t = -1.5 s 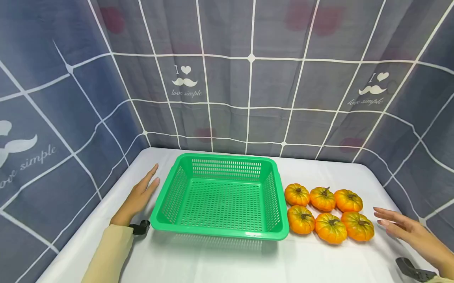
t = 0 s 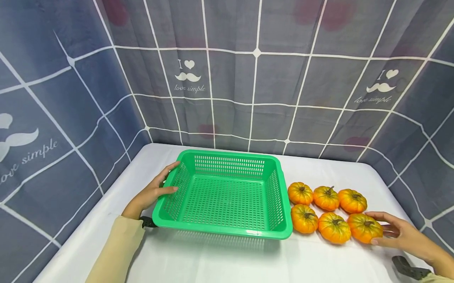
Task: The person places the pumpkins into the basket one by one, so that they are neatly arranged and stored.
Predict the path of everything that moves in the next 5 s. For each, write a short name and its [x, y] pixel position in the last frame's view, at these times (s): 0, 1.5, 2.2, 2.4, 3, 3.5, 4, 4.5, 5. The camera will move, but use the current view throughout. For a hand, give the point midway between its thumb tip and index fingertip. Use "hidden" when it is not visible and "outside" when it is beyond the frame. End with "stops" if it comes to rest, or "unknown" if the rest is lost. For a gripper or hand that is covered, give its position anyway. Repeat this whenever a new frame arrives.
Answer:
small orange pumpkin: hidden [349, 204] [330, 198] [326, 196] [312, 192] [298, 188] [282, 184] [267, 179] [252, 176]

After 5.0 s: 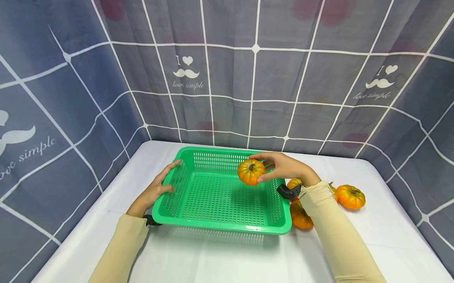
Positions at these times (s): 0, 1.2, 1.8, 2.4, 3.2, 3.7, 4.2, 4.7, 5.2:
small orange pumpkin: [251, 172] [216, 169] [200, 175] stops
right hand: [252, 170] [215, 168] [198, 174] [197, 177] [199, 174] [202, 173] [203, 169] [207, 166] [217, 166]

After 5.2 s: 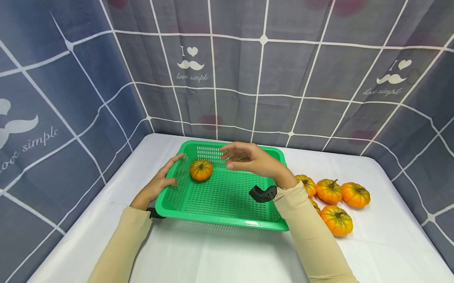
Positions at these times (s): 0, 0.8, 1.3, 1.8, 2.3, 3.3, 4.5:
right hand: [222, 161] [249, 170] [263, 175] [275, 180] [292, 187] [332, 203] [341, 222]

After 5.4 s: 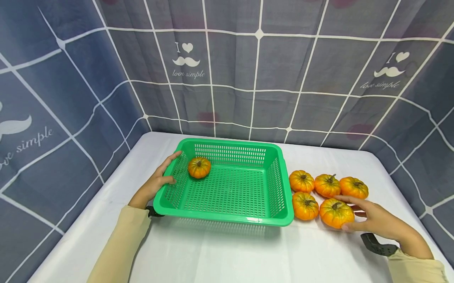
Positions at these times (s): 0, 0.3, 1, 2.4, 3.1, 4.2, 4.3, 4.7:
small orange pumpkin: [337, 214] [337, 209] [324, 200] [279, 185] [267, 176] [240, 162] [239, 162] [232, 162]
right hand: [340, 215] [340, 211] [328, 201] [282, 186] [269, 175] [241, 161] [239, 160] [232, 161]

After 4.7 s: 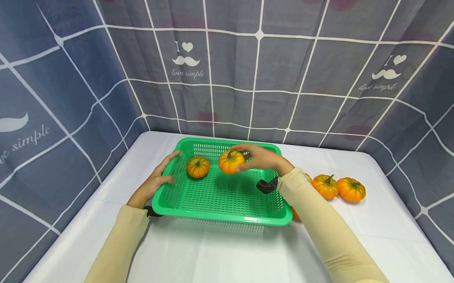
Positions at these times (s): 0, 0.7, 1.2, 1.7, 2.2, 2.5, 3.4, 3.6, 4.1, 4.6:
small orange pumpkin: [231, 162] [224, 164] [221, 167] stops
right hand: [231, 161] [223, 162] [221, 167] [221, 169] [220, 168] [222, 167] [227, 156] [228, 152] [237, 147] [249, 149]

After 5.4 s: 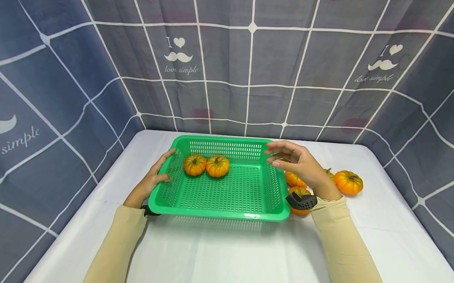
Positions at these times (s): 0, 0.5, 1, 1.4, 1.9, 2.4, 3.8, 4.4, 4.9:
small orange pumpkin: [300, 200] [300, 200] [300, 200] [300, 200] [300, 200] [300, 200] [303, 200] [310, 199] [312, 195]
right hand: [269, 156] [282, 166] [292, 178] [299, 187] [307, 195] [307, 201] [305, 204] [315, 204] [316, 199]

